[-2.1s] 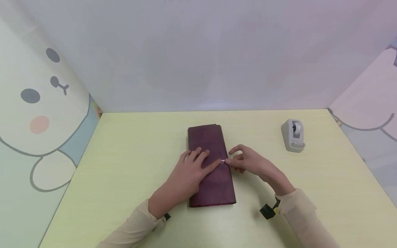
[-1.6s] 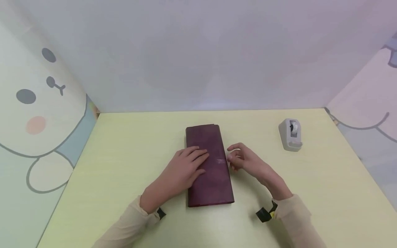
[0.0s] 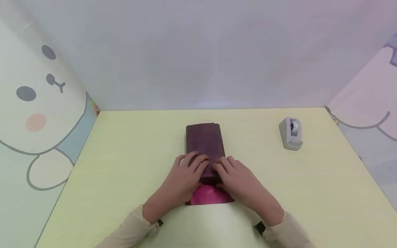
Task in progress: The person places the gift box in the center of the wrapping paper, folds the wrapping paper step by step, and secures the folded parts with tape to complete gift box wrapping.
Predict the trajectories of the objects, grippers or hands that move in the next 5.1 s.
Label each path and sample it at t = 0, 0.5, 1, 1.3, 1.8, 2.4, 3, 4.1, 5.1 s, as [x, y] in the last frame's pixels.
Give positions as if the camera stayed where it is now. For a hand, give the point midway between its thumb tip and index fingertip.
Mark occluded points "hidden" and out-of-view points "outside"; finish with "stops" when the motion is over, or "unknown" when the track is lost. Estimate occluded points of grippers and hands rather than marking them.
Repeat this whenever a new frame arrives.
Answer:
right hand: [216, 178] [216, 174] [216, 174] [216, 174] [216, 174] [221, 177] [228, 187] [232, 193] [229, 188]

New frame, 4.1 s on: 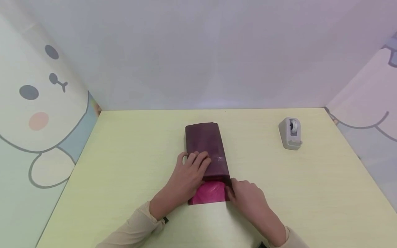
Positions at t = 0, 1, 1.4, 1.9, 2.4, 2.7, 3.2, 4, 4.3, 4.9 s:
left hand: [205, 170] [207, 174] [213, 184] [215, 183] [216, 183] [215, 183] [212, 185] [214, 176] [215, 174] [210, 180]
right hand: [232, 192] [229, 187] [228, 187] [231, 192] [233, 190] [232, 198] [231, 201] [231, 202] [228, 202] [221, 198]

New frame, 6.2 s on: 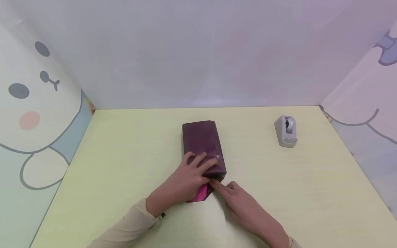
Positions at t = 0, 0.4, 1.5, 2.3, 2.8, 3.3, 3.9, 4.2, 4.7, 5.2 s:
right hand: [217, 192] [225, 193] [227, 191] [226, 179] [225, 187] [225, 189] [227, 181] [226, 179] [224, 185] [221, 190]

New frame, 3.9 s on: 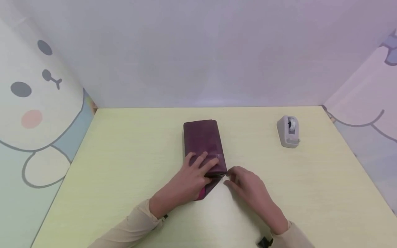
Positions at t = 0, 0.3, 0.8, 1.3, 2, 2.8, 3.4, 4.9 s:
right hand: [228, 181] [228, 179] [225, 185] [222, 191] [223, 196] [228, 189] stops

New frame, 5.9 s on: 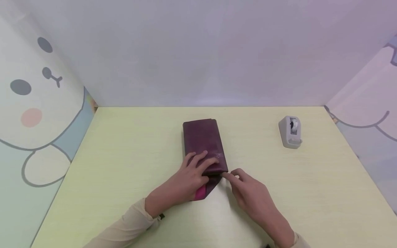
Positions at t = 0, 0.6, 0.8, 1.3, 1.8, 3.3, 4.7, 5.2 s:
left hand: [204, 187] [202, 188] [204, 189] [214, 184] [214, 185] [204, 184] stops
right hand: [228, 183] [231, 185] [234, 184] [233, 186] [230, 193] [218, 185] [219, 198] [224, 167]

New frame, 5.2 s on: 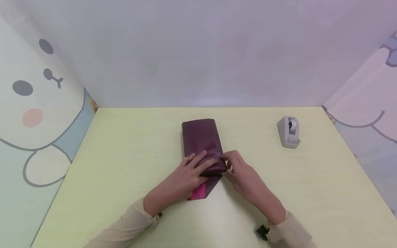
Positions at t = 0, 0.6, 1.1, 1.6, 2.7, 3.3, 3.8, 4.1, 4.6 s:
left hand: [204, 183] [206, 183] [204, 169] [196, 164] [190, 191] [192, 191] [194, 193] [193, 192] [197, 187]

